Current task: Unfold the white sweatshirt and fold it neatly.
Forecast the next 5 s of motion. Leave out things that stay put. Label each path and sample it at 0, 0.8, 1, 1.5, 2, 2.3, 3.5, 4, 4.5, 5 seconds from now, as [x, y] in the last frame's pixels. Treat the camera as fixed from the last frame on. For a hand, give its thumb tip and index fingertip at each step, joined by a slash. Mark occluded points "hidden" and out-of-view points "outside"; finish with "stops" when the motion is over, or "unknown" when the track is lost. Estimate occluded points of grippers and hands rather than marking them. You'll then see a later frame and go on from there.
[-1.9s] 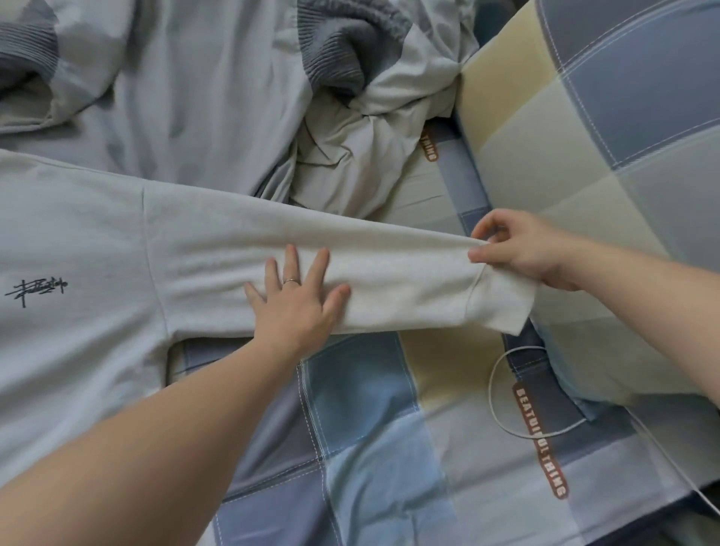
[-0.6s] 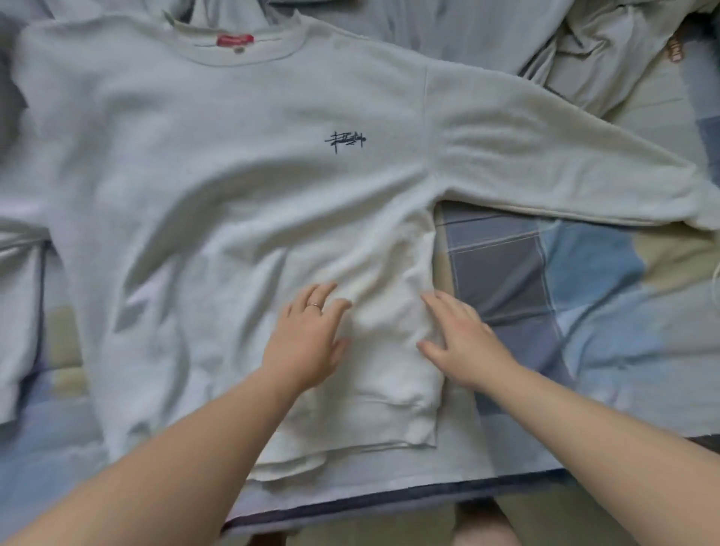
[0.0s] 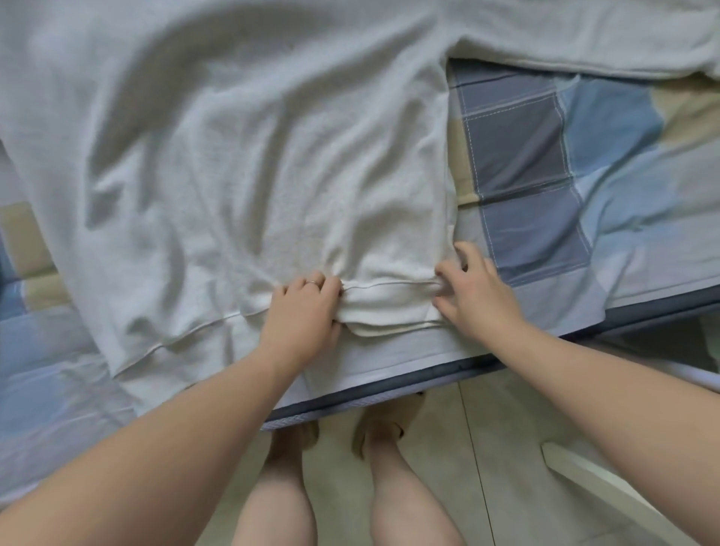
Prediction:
white sweatshirt with black lettering: [264, 146] [283, 151] [272, 164] [256, 174] [190, 180] [191, 167] outside outside outside outside
left hand: [333, 319]/[334, 293] [361, 359]/[359, 325] [267, 381]/[271, 329] [192, 399]/[187, 365] [115, 397]/[141, 382] [91, 429]/[119, 417] outside outside outside outside
right hand: [438, 296]/[443, 280] [493, 290]/[501, 289] [468, 307]/[472, 311] [342, 369]/[332, 310] [262, 386]/[244, 326] [238, 389]/[232, 348] outside outside outside outside

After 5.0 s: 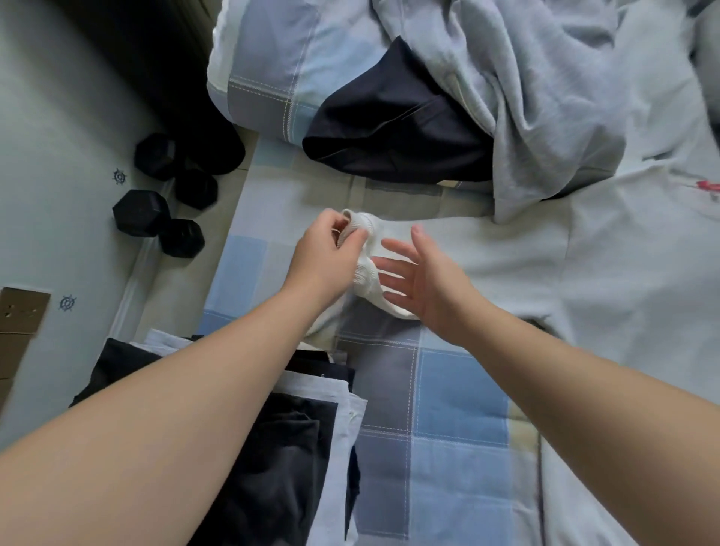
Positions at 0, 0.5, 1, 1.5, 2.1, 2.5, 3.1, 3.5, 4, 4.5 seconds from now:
white sweatshirt with black lettering: [630, 304] outside outside outside outside outside outside outside outside outside
left hand: [361, 227]/[353, 236] outside outside outside outside outside outside outside outside outside
right hand: [413, 227]/[380, 244] outside outside outside outside outside outside outside outside outside

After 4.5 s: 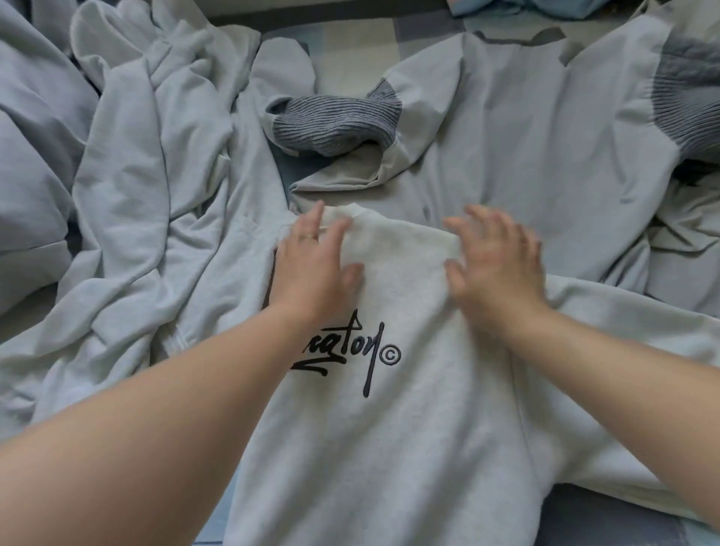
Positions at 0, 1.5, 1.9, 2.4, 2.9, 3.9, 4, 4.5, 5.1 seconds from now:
white sweatshirt with black lettering: [416, 405] outside outside outside outside outside outside outside outside
left hand: [358, 260]/[348, 216] outside outside unknown
right hand: [446, 261]/[446, 220] outside outside outside unknown

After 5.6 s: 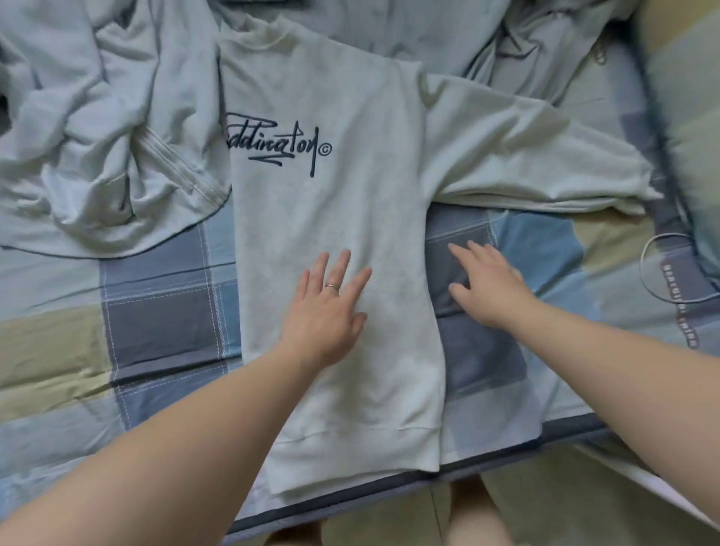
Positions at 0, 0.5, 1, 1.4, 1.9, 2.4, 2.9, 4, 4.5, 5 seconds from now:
white sweatshirt with black lettering: [332, 236] [376, 200] [428, 153] [444, 142] [433, 147] [437, 149] [369, 216] [311, 219] [325, 218] [322, 225]
left hand: [363, 306]/[364, 260] [472, 231]/[456, 188] [529, 190]/[530, 185] [572, 183]/[565, 168] [578, 203]/[596, 180] [630, 85]/[614, 135] [381, 132]/[376, 122] [275, 107]/[258, 104] [288, 158]/[273, 123] [292, 167]/[268, 130]
right hand: [452, 281]/[453, 241] [558, 214]/[571, 178] [605, 194]/[603, 194] [633, 176]/[643, 177] [628, 180]/[628, 184] [673, 112]/[619, 127] [472, 95]/[448, 100] [338, 143]/[332, 142] [311, 152]/[312, 114] [313, 166]/[323, 129]

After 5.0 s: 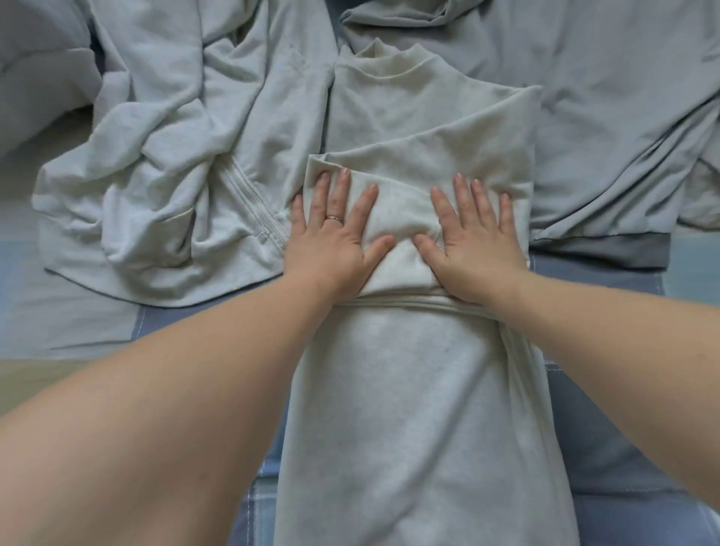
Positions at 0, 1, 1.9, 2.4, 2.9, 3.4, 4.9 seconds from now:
white sweatshirt with black lettering: [411, 310] [422, 478] outside hidden outside [402, 460] [370, 467]
left hand: [390, 232]/[368, 181] outside unknown
right hand: [418, 235]/[438, 187] outside unknown

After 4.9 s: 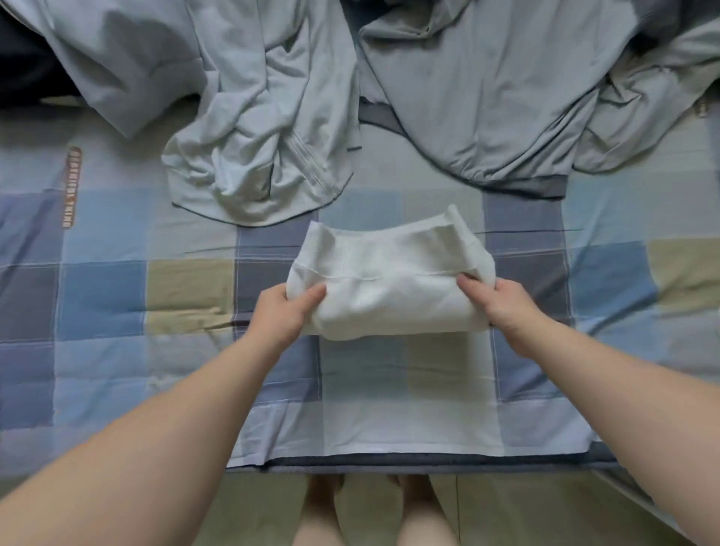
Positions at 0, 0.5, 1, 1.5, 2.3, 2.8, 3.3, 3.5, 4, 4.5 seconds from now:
white sweatshirt with black lettering: [391, 279] [383, 305] [384, 308] [382, 306] [370, 320] [116, 383] [50, 379] [2, 396] [14, 381] outside
left hand: [323, 284]/[318, 290] [326, 301]/[307, 304] [370, 316]/[371, 282] [372, 310]/[367, 272] [312, 301]/[302, 310] [48, 430]/[80, 440] outside/[32, 453] outside [58, 410]/[8, 402] [70, 383]/[23, 367]
right hand: [454, 276]/[458, 285] [434, 313]/[445, 261] [396, 297]/[409, 263] [396, 295]/[412, 261] [417, 287]/[426, 288] [123, 307]/[143, 307] [42, 299]/[68, 283] [15, 319]/outside [56, 375]/[44, 335] [134, 316]/[137, 301]

